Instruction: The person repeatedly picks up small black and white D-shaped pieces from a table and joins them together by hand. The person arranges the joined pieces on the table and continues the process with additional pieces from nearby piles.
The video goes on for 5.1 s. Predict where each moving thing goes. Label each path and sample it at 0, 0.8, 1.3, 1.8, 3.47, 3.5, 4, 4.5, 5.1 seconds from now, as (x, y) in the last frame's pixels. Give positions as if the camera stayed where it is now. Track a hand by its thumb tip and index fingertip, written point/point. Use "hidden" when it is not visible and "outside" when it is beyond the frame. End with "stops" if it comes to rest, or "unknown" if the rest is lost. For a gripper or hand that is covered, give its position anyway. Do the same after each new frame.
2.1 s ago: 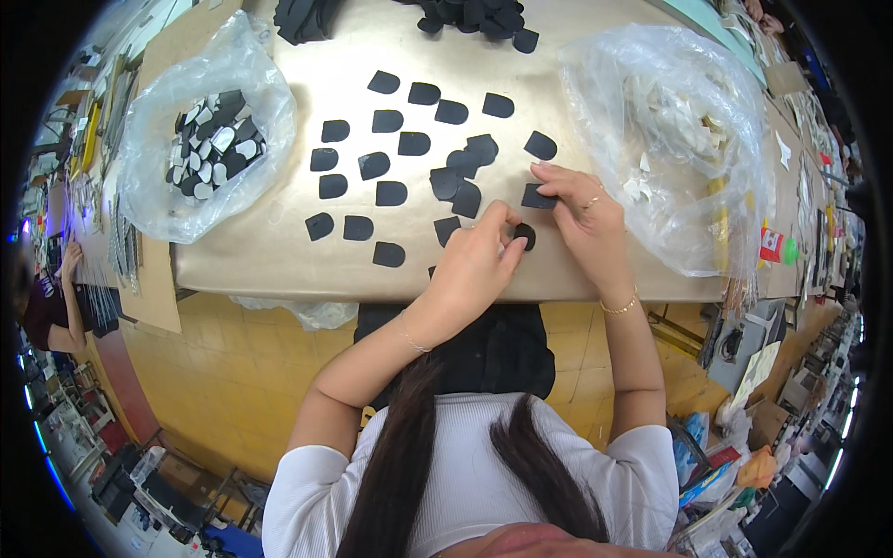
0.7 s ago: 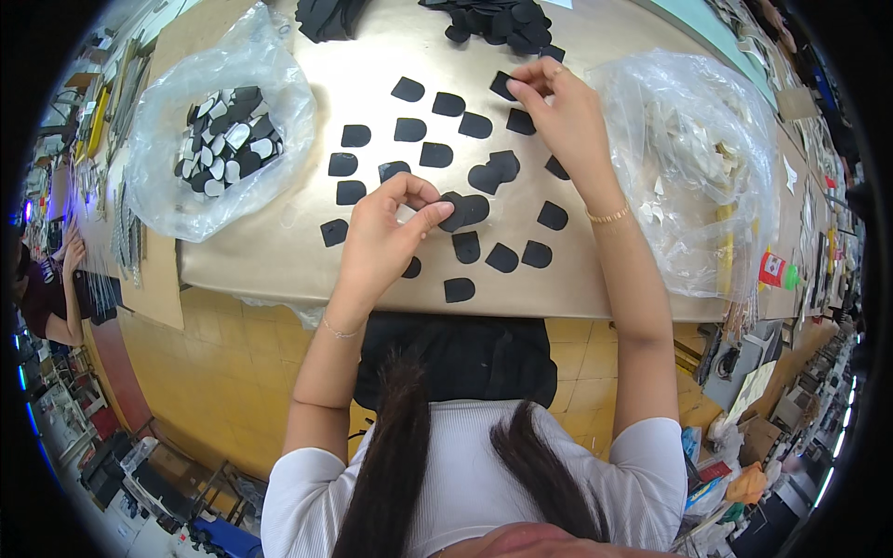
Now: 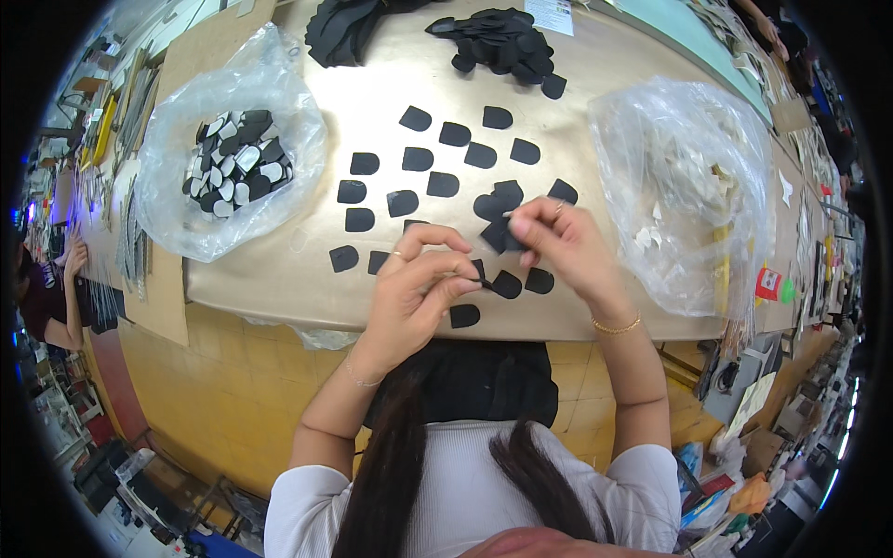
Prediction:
black D-shaped piece: (481, 282) (474, 244) (468, 235) (471, 226) stops
black D-shaped piece: (513, 234) (527, 260) (544, 213) (527, 205) stops
black D-shaped piece: (488, 206) (488, 206) (488, 206) (488, 206) (509, 181) stops
stack of white D-shaped stickers: hidden hidden hidden hidden hidden hidden (471, 237) (503, 297) (515, 344)
left hand: (473, 273)/(470, 265) (467, 247)/(461, 232) (469, 270)/(459, 253) (469, 251)/(450, 236) (496, 167)/(485, 164) (498, 163)/(487, 163) (454, 205)/(483, 187) (481, 310)/(501, 281) (496, 345)/(515, 338)
right hand: (512, 221)/(507, 228) (519, 247)/(517, 244) (551, 208)/(548, 202) (538, 203)/(539, 187) (578, 171)/(565, 149) (581, 172)/(569, 150) (498, 251)/(492, 222) (506, 305)/(509, 283) (506, 349)/(521, 328)

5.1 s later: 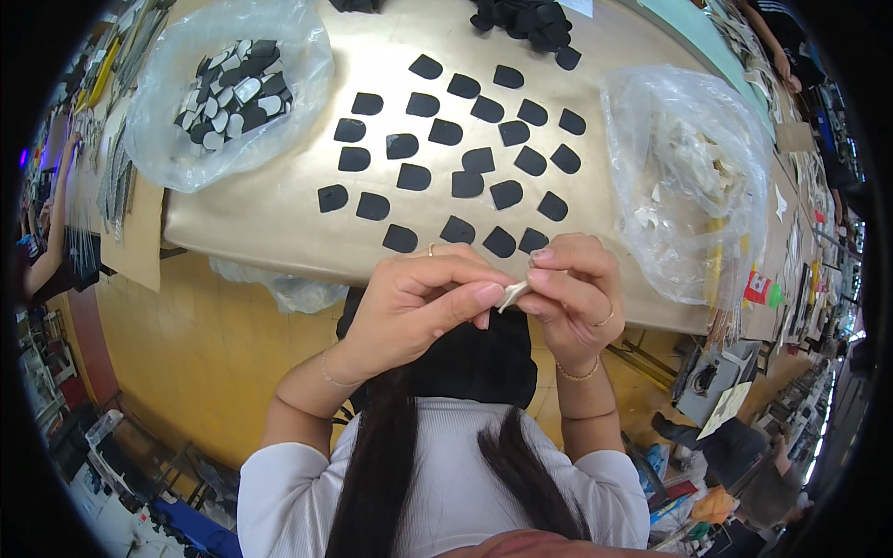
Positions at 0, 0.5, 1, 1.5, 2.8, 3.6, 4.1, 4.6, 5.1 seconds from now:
stack of white D-shaped stickers: (512, 294) (517, 296) (516, 296) (515, 288) (433, 306) (453, 331) stops
white D-shaped sticker: hidden hidden hidden (527, 308) (478, 269) (455, 272) stops
left hand: (492, 292)/(513, 288) (494, 303)/(510, 286) (503, 301)/(511, 287) (504, 286)/(507, 284) (424, 306)/(426, 303) (437, 346)/(446, 331) (442, 337)/(443, 325) stops
right hand: (501, 302)/(521, 275) (505, 302)/(523, 271) (501, 301)/(519, 277) (511, 315)/(523, 322) (486, 262)/(488, 248) (463, 261)/(459, 242) (464, 265)/(470, 256) (470, 283)/(462, 258) (471, 301)/(470, 291)

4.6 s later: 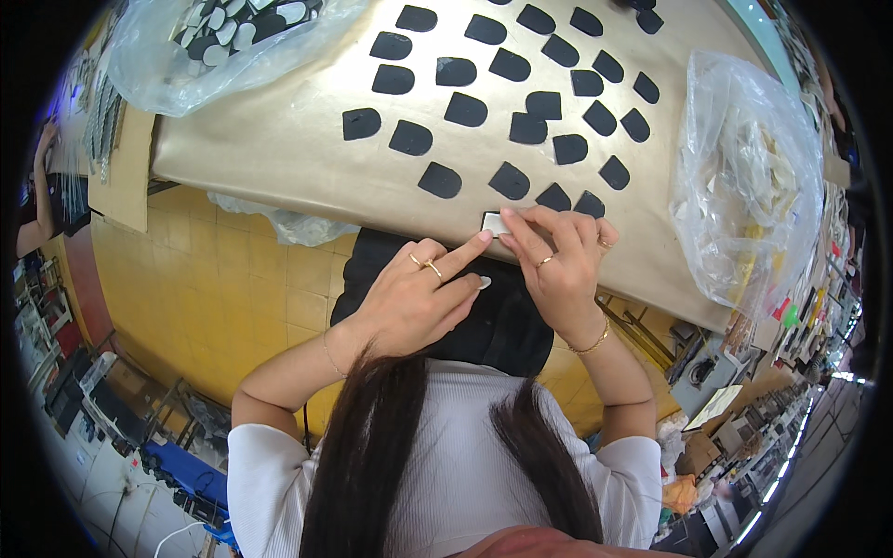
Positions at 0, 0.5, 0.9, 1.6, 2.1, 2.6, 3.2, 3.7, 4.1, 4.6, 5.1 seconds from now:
stack of white D-shaped stickers: (483, 282) (483, 285) (486, 279) hidden hidden hidden hidden hidden hidden (528, 263) (532, 255)
white D-shaped sticker: hidden (496, 246) (517, 187) (506, 182) stops
white D-shaped sticker: hidden hidden hidden hidden hidden hidden hidden hidden (563, 204) (547, 205) (546, 204)
left hand: (467, 297)/(473, 281) (466, 295)/(475, 282) (471, 287)/(469, 279) (482, 259)/(479, 248) (478, 254)/(478, 243) (474, 252)/(474, 243) (479, 257)/(482, 245) (478, 259)/(483, 245) (482, 249)/(487, 236) (510, 271)/(518, 259) (516, 264)/(516, 255)
right hand: (507, 240)/(506, 212) (506, 261)/(510, 250) (525, 186)/(535, 181) (515, 180)/(520, 174) (516, 178)/(530, 167) (517, 176)/(524, 161) (517, 190)/(526, 178) (509, 205)/(518, 195) (569, 208)/(581, 209) (557, 205)/(565, 202) (549, 204)/(566, 196)

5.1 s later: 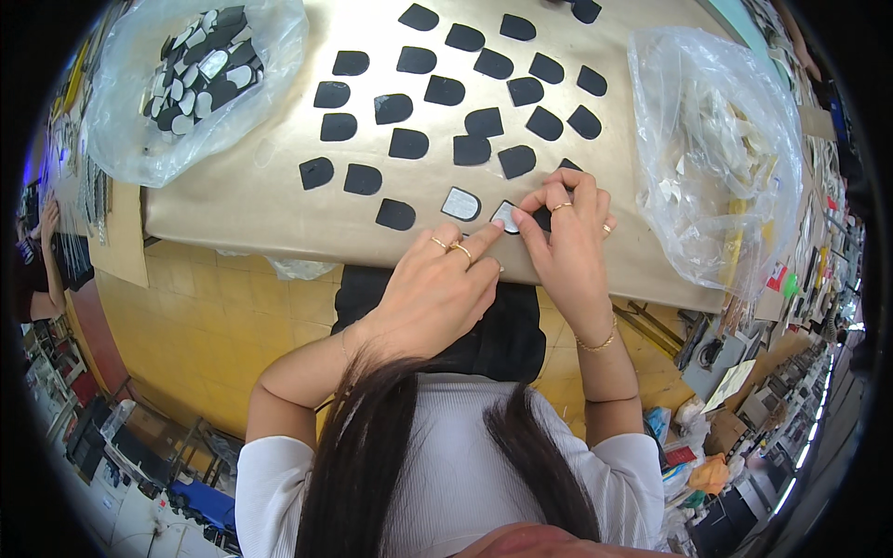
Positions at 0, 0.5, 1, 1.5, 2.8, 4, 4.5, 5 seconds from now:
stack of white D-shaped stickers: (500, 269) (503, 240) (509, 258) (508, 273) (503, 284) hidden hidden hidden
white D-shaped sticker: hidden hidden hidden hidden (513, 308) (556, 216) (542, 216) (539, 215)
left hand: (485, 280)/(483, 272) (487, 250)/(491, 236) (488, 277)/(509, 247) (487, 284)/(508, 262) (487, 262)/(491, 275) (495, 269)/(512, 226) (509, 273)/(527, 230) (515, 272)/(534, 223)
right hand: (512, 216)/(528, 206) (519, 240)/(538, 226) (510, 262)/(520, 254) (504, 278)/(520, 270) (521, 319)/(535, 324) (561, 207)/(562, 208) (547, 204)/(548, 207) (544, 208)/(558, 206)

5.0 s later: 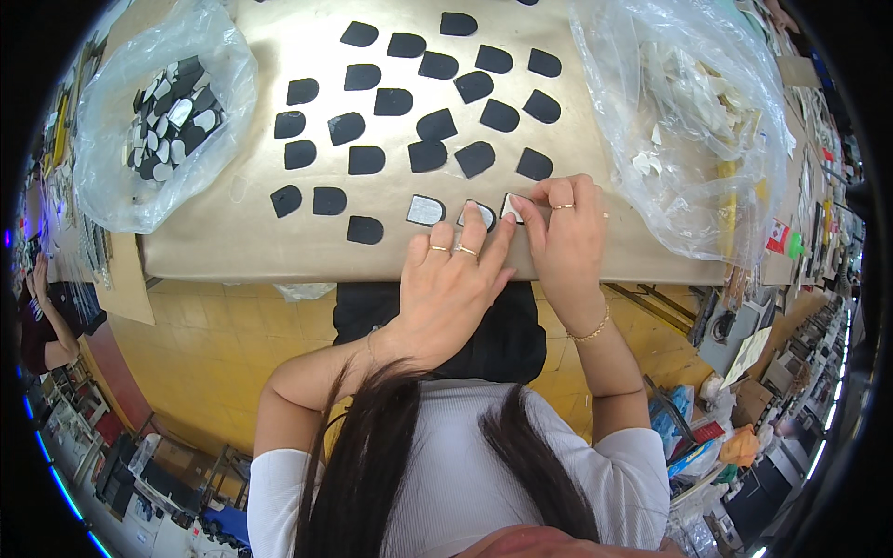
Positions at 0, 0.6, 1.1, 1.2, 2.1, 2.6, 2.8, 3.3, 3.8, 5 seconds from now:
left hand: (497, 269)/(508, 218) (491, 265)/(503, 224) (489, 262)/(502, 225) (488, 260)/(503, 224) (501, 243)/(524, 210) (519, 248)/(537, 206) (520, 245)/(537, 200) (519, 231)/(535, 182) (518, 231)/(528, 187) (503, 278)/(497, 211)
right hand: (519, 201)/(532, 197) (515, 217)/(524, 196) (518, 220)/(528, 200) (520, 218)/(530, 202) (541, 160)/(548, 159) (541, 158)/(547, 155) (540, 155)/(546, 152) (544, 176)/(537, 154) (541, 184)/(545, 179) (479, 163)/(485, 159)

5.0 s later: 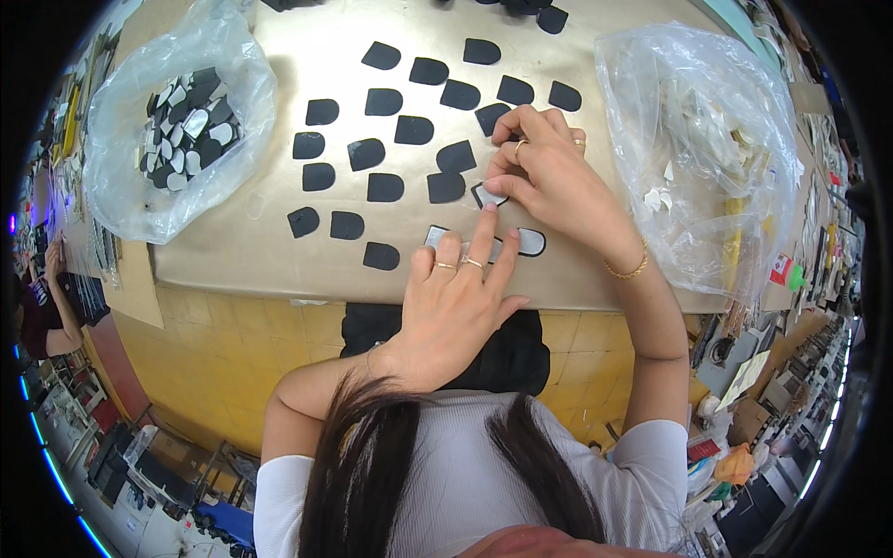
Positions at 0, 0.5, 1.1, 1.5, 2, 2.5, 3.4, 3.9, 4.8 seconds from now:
left hand: (512, 298)/(511, 235) (506, 277)/(508, 225) (511, 252)/(518, 202) (527, 247)/(541, 205) (521, 253)/(534, 224) (543, 232)/(561, 181) (545, 215)/(550, 160) (507, 250)/(532, 221) (517, 259)/(533, 223)
right hand: (495, 186)/(501, 182) (504, 149)/(520, 134) (551, 208)/(552, 183) (548, 196)/(557, 184) (556, 216)/(563, 208) (564, 128)/(569, 132) (565, 131)/(577, 124) (546, 206)/(557, 194) (575, 199)/(587, 198)

